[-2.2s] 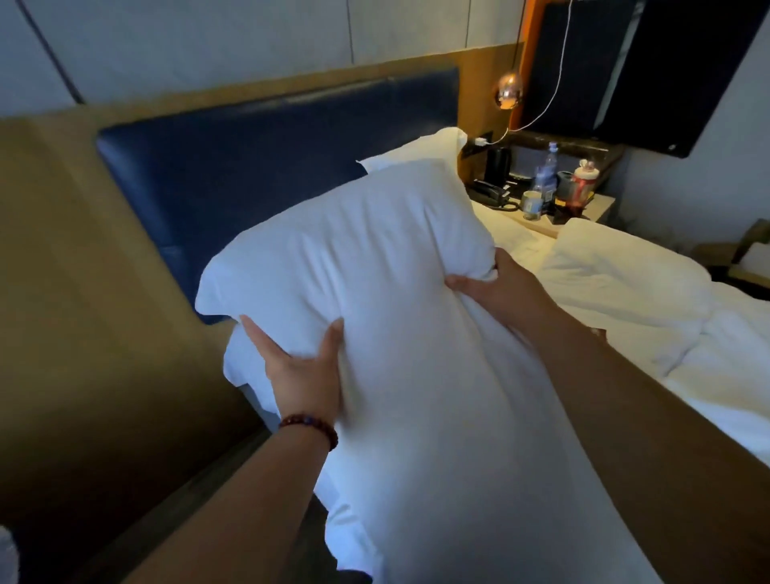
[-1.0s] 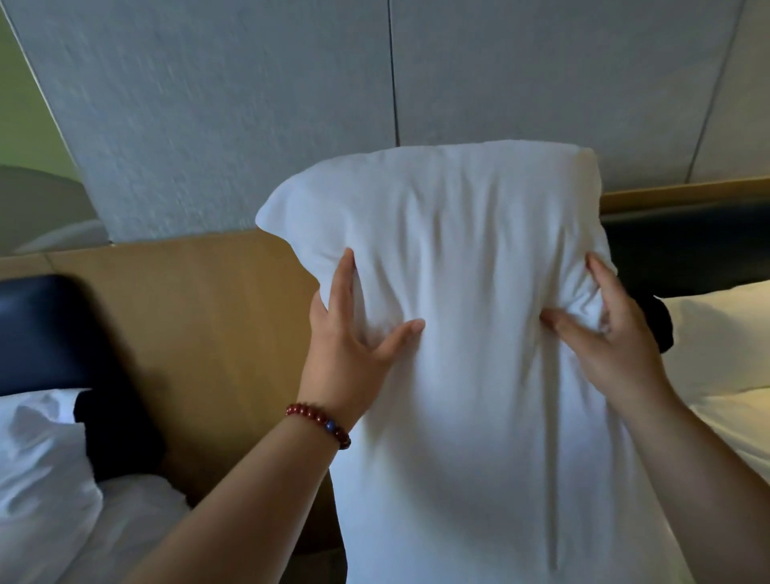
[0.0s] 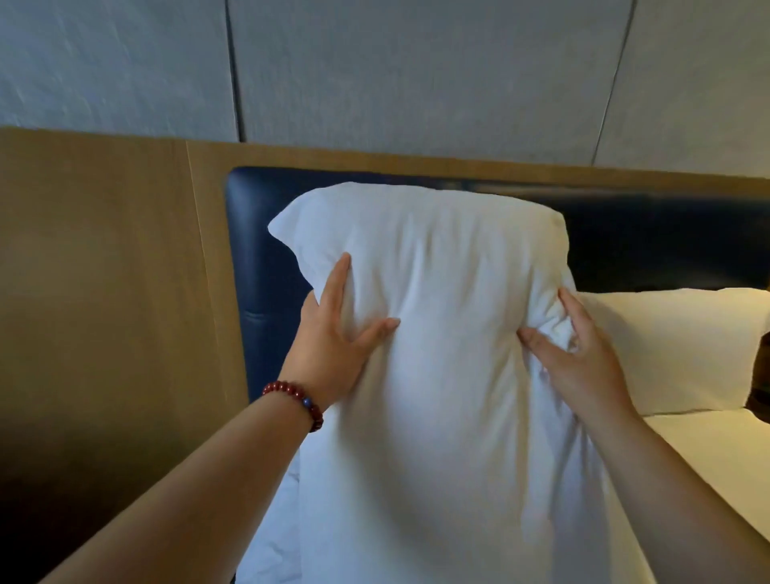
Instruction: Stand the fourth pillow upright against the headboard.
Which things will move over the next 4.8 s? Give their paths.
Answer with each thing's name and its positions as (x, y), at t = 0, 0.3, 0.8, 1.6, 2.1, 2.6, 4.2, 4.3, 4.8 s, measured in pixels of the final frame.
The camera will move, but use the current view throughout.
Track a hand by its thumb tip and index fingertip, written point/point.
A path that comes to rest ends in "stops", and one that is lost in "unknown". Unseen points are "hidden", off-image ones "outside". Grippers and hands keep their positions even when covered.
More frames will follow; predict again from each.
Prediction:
white pillow: (439, 427) (442, 426) (452, 424) (436, 440) (444, 442) (447, 438) (473, 468) (474, 472) (464, 477)
left hand: (394, 314)/(343, 250) (401, 349)/(365, 295) (442, 448)/(427, 430) (444, 458)/(419, 435) (491, 486)/(458, 442) (573, 489)/(539, 449) outside outside outside
right hand: (524, 324)/(563, 284) (511, 357)/(547, 323) (487, 441)/(482, 428) (474, 437)/(468, 442) (522, 492)/(528, 461) (585, 511)/(580, 499) outside outside outside

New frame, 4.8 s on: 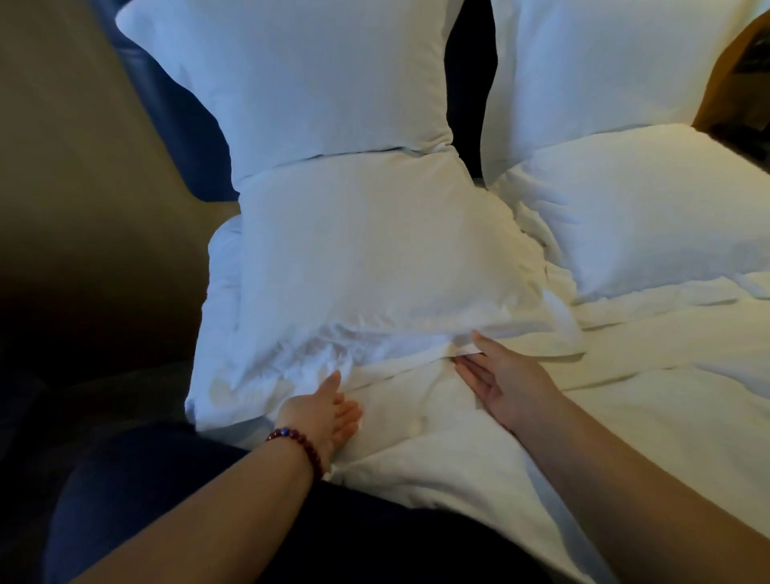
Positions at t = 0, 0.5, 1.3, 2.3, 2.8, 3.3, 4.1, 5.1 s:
white pillow: (349, 157) (343, 159) (339, 158) (326, 157) (334, 156) (338, 159) (342, 162) (332, 164)
left hand: (341, 388)/(355, 391) (280, 376)/(286, 400) (245, 360)/(233, 395) (194, 355)/(202, 364) (222, 305)/(231, 314) (224, 284)/(237, 297) (229, 245)/(249, 258) (216, 193)/(216, 204)
right hand: (467, 333)/(463, 340) (444, 349)/(444, 355) (369, 343)/(369, 340) (292, 284)/(292, 266) (277, 234)/(286, 201) (277, 234)/(287, 203) (258, 223)/(263, 185) (261, 185)/(259, 156)

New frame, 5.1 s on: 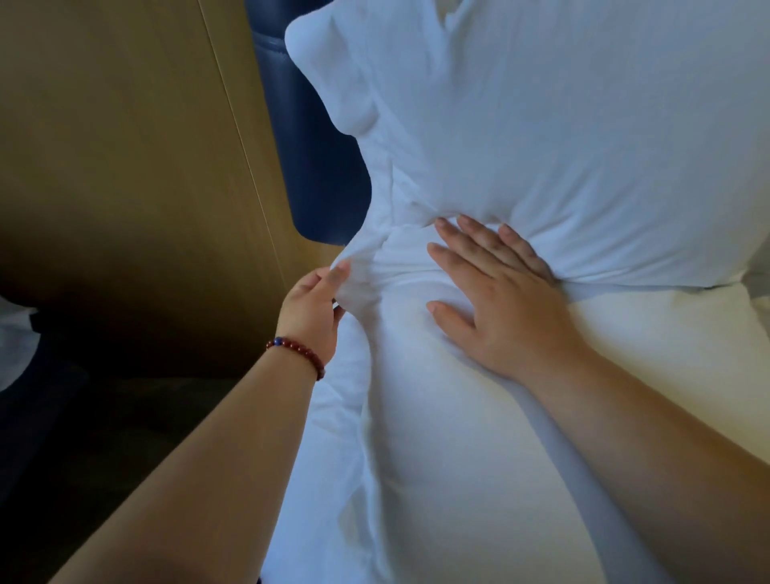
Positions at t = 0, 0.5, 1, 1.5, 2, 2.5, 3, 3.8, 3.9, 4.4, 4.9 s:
white pillow: (559, 279) (563, 276) (614, 277) (594, 272) (591, 267) (597, 271) (598, 277) (605, 282) (601, 283) (631, 283) (603, 289)
left hand: (349, 268)/(347, 284) (366, 237)/(362, 248) outside/(361, 45) outside outside outside outside outside/(684, 3) outside/(679, 4) outside outside
right hand: (438, 293)/(439, 240) (452, 290)/(452, 232) (494, 70)/outside (534, 15)/outside outside outside outside/(767, 4) outside outside outside outside

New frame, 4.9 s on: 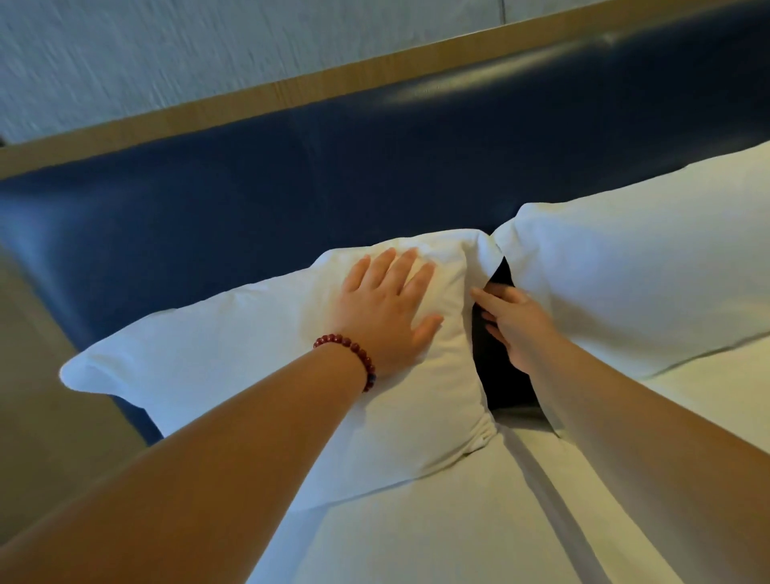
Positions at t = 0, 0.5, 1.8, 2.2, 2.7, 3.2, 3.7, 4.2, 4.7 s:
white pillow: (361, 494) (357, 493) (355, 482) (353, 478) (349, 484) (355, 463) stops
left hand: (438, 314)/(427, 261) (462, 338)/(451, 278) (486, 487)/(470, 424) (453, 564)/(429, 478) outside/(330, 523) (308, 525)/(298, 452) (333, 506)/(321, 431) outside outside
right hand: (472, 289)/(474, 288) (462, 351)/(464, 351) (534, 444)/(538, 456) (548, 452)/(547, 457) outside/(301, 527) (323, 486)/(319, 437) (369, 495)/(370, 422) outside/(520, 570) outside

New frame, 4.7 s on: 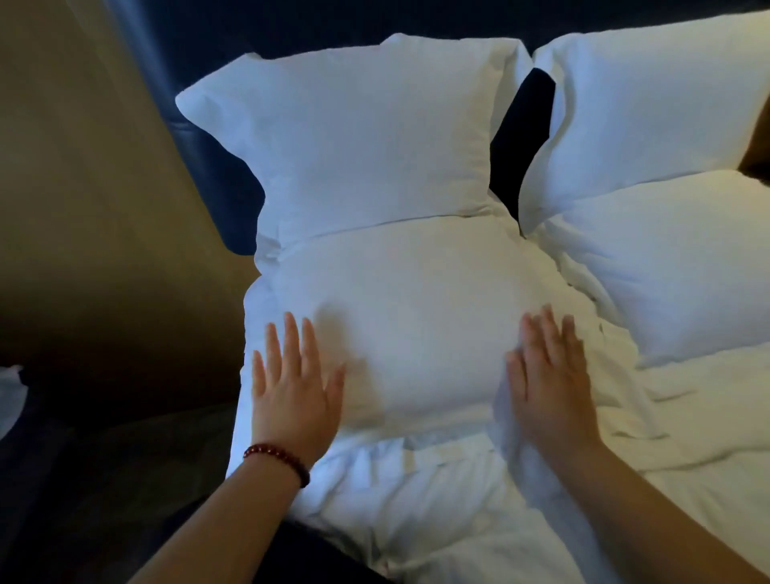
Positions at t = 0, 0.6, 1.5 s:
left hand: (338, 364)/(305, 325) (326, 460)/(304, 400) (78, 543)/(74, 520)
right hand: (512, 352)/(525, 320) (403, 443)/(407, 395) (207, 474)/(236, 451)

